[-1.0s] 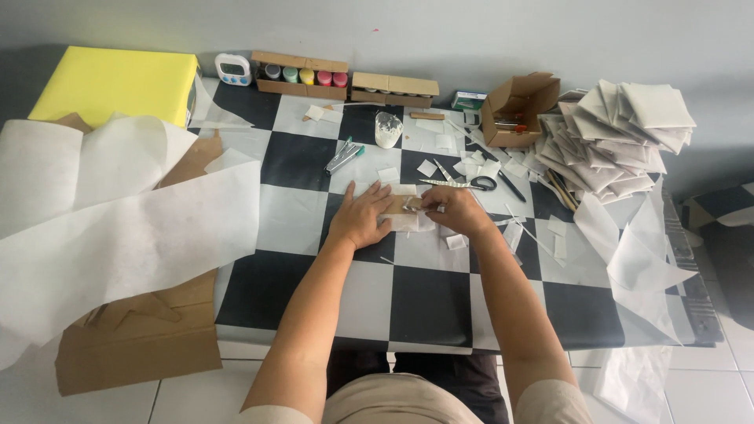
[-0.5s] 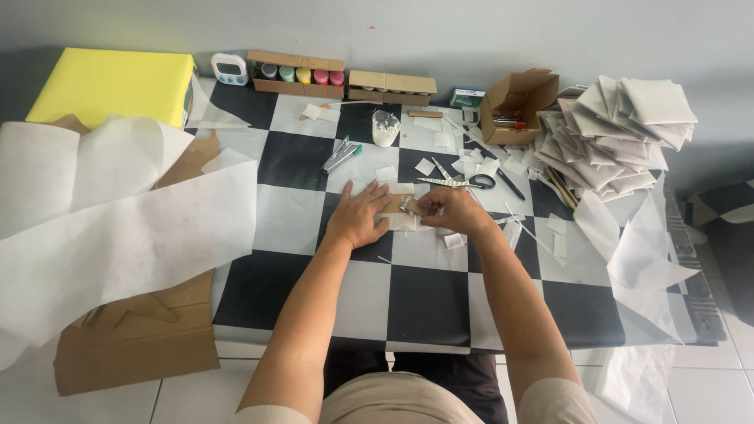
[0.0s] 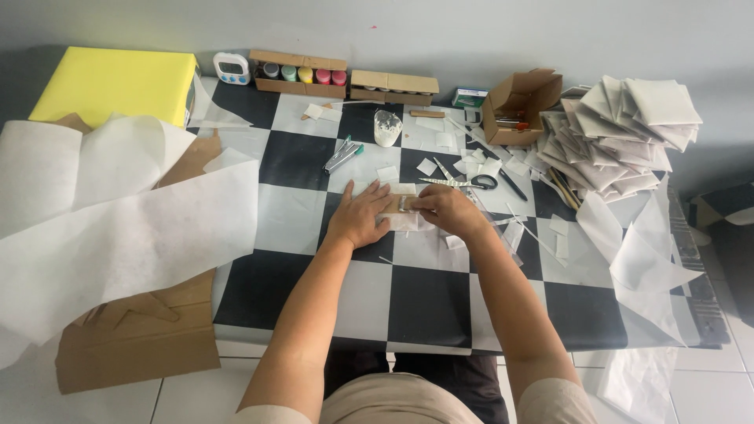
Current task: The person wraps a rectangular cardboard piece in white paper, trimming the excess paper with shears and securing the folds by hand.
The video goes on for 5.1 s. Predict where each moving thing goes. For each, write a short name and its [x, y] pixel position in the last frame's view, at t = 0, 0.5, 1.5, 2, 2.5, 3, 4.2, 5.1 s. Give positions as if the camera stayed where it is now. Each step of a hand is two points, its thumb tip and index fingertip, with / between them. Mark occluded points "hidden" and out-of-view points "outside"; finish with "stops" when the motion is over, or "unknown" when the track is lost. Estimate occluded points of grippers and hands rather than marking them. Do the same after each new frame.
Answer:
small brown cardboard glue spreader: [408, 204] [422, 198] [419, 208] [420, 203] [408, 207] [408, 206] [410, 201] [450, 185]
right hand: [421, 213]/[410, 205] [434, 203]/[423, 197] [431, 212]/[420, 208] [436, 206]/[420, 203] [423, 212]/[411, 202] [420, 207]/[414, 207] [417, 202]/[415, 201] [452, 191]/[457, 180]

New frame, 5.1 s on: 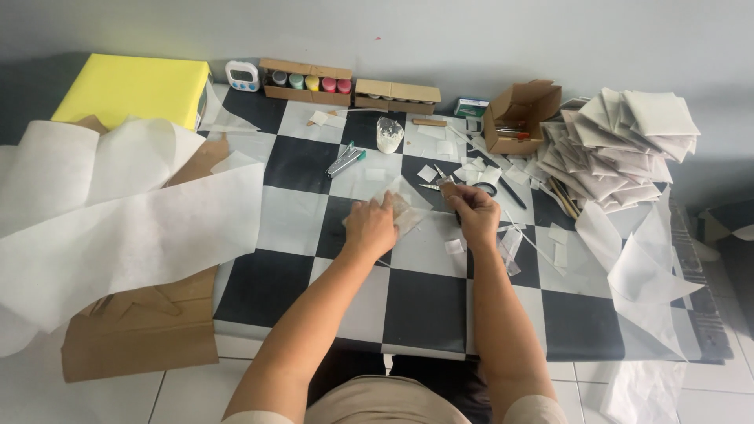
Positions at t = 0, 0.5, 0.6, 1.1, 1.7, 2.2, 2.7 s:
rectangular cardboard piece with white paper wrapping: [398, 208] [396, 224] [398, 225] [403, 224] [401, 214] stops
small brown cardboard glue spreader: [450, 192] [448, 195] [448, 195] [432, 210] [420, 220] [415, 221] [424, 213]
left hand: [395, 230]/[388, 195] [370, 230]/[376, 231] [375, 233]/[378, 233] [404, 244]/[399, 235] [403, 236]/[409, 208] [405, 237]/[403, 193] [404, 237]/[401, 191]
right hand: [451, 198]/[456, 187] [453, 204]/[456, 195] [449, 204]/[452, 196] [435, 215]/[435, 204] [426, 228]/[421, 218] [419, 229]/[414, 221] [432, 219]/[426, 207]

